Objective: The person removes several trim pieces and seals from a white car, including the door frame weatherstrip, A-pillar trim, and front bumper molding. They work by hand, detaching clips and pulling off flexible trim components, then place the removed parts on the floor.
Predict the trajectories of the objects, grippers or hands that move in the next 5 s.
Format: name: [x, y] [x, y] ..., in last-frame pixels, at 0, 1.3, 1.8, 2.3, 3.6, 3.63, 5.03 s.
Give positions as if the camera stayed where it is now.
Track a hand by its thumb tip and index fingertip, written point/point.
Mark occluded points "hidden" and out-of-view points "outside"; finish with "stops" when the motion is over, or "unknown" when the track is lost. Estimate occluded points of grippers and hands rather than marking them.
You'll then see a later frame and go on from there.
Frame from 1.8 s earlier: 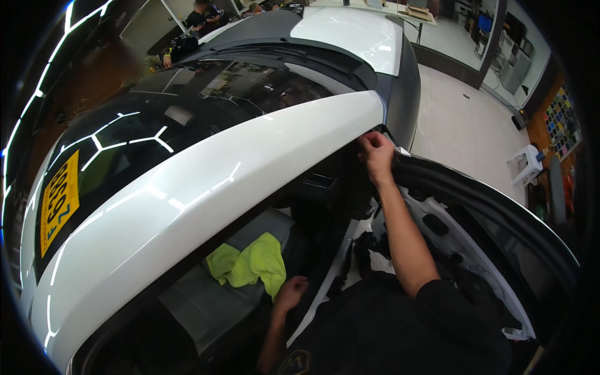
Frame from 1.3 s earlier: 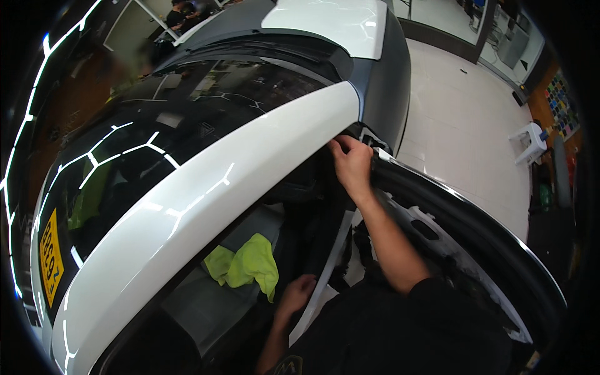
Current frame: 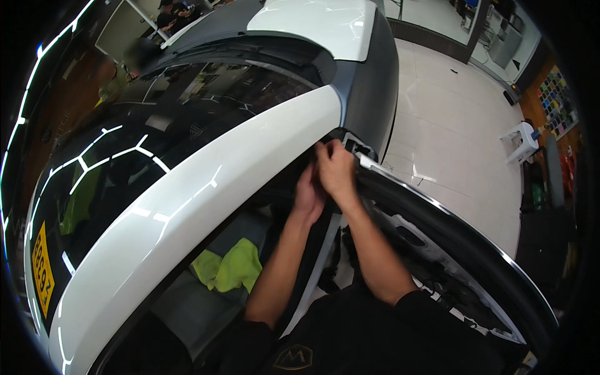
black rubber door seal: [321, 148] [329, 155] [333, 150] [322, 140] [327, 150] stops
left hand: [312, 164]/[329, 157] [325, 154]/[335, 159] [313, 146]/[327, 154] [319, 145]/[328, 149] [323, 157]/[333, 163] [324, 158]/[335, 164] [315, 145]/[313, 162]
right hand: [318, 143]/[326, 151] [329, 164]/[326, 171] [328, 159]/[333, 164] [324, 131]/[322, 151] [325, 148]/[322, 159] [327, 148]/[323, 159] [361, 257]/[359, 248]

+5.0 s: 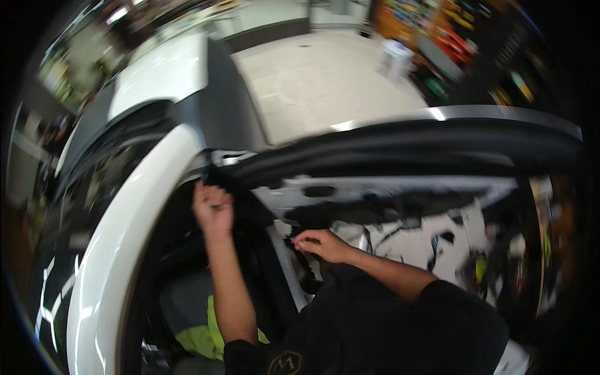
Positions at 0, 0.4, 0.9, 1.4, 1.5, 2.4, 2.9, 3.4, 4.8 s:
white front car door: [403, 178] [403, 178] [403, 178] [403, 178] [387, 167] [400, 190] [380, 274] [349, 324] [330, 322]
black rubber door seal: [207, 180] [193, 180] hidden hidden hidden hidden hidden hidden hidden
left hand: [197, 183]/[203, 198] [189, 180]/[202, 190] [325, 266]/[329, 269] [427, 234]/[420, 238] [419, 232]/[413, 232] [509, 221]/[504, 214] [485, 269]/[481, 276] [453, 320]/[446, 333] [454, 348]/[455, 346]
right hand: [300, 245]/[294, 241] [448, 372]/[423, 363] [540, 324]/[544, 308] [515, 176]/[521, 162] [507, 174]/[510, 159] [521, 224]/[524, 205] [516, 294]/[519, 291] [481, 332]/[476, 346] [395, 162]/[396, 163]

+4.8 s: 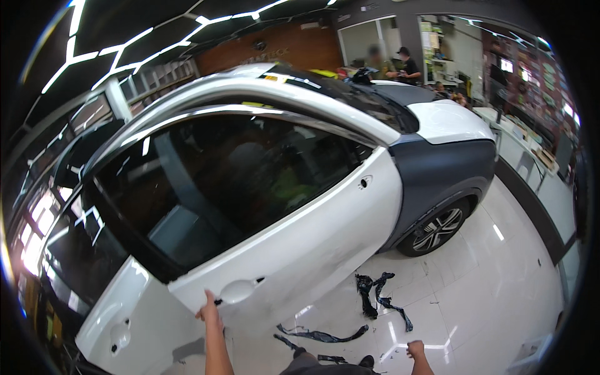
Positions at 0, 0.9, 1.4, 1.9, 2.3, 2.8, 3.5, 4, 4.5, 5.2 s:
white front car door: [286, 225] [261, 204] [308, 176] stops
left hand: [205, 295]/[198, 313] [201, 246]/[195, 250] [267, 340]/[264, 346] [272, 349]/[269, 352] [343, 317]/[339, 318] [391, 287]/[384, 291] [470, 190]/[466, 192] [450, 148]/[448, 151] [449, 150]/[449, 153] [448, 153]/[445, 156]
right hand: [405, 346]/[405, 348] [363, 367]/[365, 368] [345, 360]/[347, 362] [381, 367]/[379, 369] [438, 360]/[435, 362] [461, 338]/[458, 341] [504, 292]/[503, 296] [517, 209]/[514, 212] [496, 210]/[493, 215] [492, 194]/[491, 197]

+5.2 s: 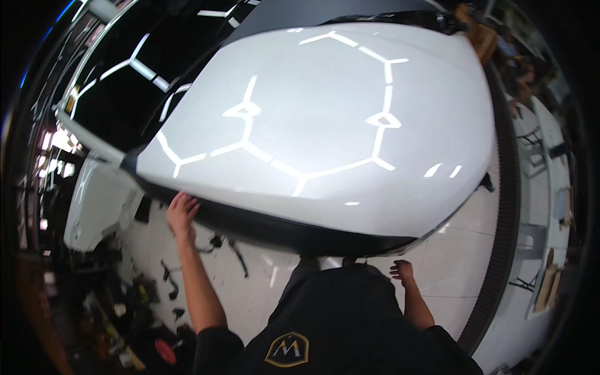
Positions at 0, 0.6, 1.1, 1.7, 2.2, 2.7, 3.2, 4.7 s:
left hand: [184, 194]/[186, 192] [189, 187]/[191, 191] [194, 189]/[196, 191] [206, 190]/[210, 192] [190, 185]/[194, 184] [192, 186]/[195, 186] [192, 184]/[194, 185] [342, 248]/[346, 238]
right hand: [397, 261]/[394, 261] [393, 259]/[391, 258] [378, 265]/[377, 263] [359, 277]/[359, 277] [367, 282]/[366, 280] [402, 309]/[400, 306] [378, 285]/[377, 282] [407, 249]/[409, 244]

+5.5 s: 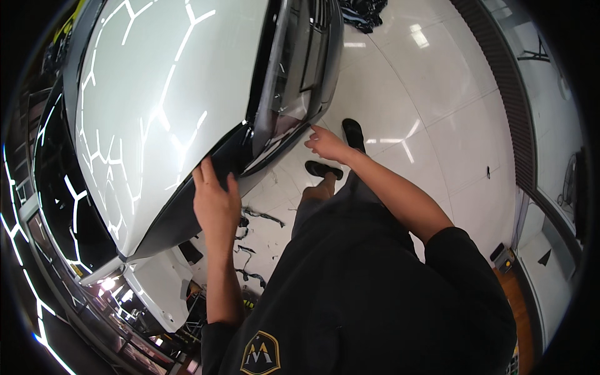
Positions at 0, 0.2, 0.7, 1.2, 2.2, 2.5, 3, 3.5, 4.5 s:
black wheel arch trim: [228, 196] [228, 196] [228, 196] [224, 199] [230, 204] [232, 206] [234, 212] [236, 221] [230, 220]
left hand: [229, 175]/[205, 157] [228, 182]/[205, 158] [224, 219]/[214, 210] [218, 210]/[227, 196] [222, 215]/[229, 202] [225, 213]/[230, 203] [234, 212]/[231, 202] [239, 215]/[234, 204] [241, 207]/[238, 197]
right hand: [307, 143]/[310, 127] [308, 143]/[308, 142] [242, 170]/[226, 151] [233, 169]/[215, 141] [376, 151]/[380, 120] [395, 155]/[400, 128] [298, 195]/[294, 184] [281, 181]/[275, 177] [283, 185]/[273, 168]

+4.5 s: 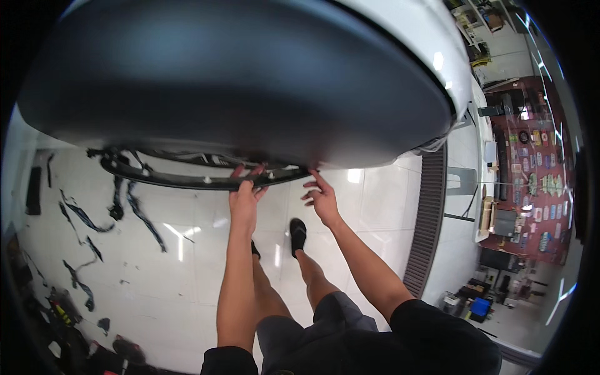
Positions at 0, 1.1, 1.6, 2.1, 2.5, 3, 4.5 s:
black wheel arch trim: [216, 184] [239, 162] stops
left hand: [249, 180]/[244, 164] outside outside outside outside outside outside
right hand: [311, 194]/[310, 170] [394, 215]/[391, 211] [393, 193]/[366, 172] [358, 183]/[326, 170] [347, 180]/[315, 168] [350, 182]/[316, 169] [284, 200]/[273, 169]

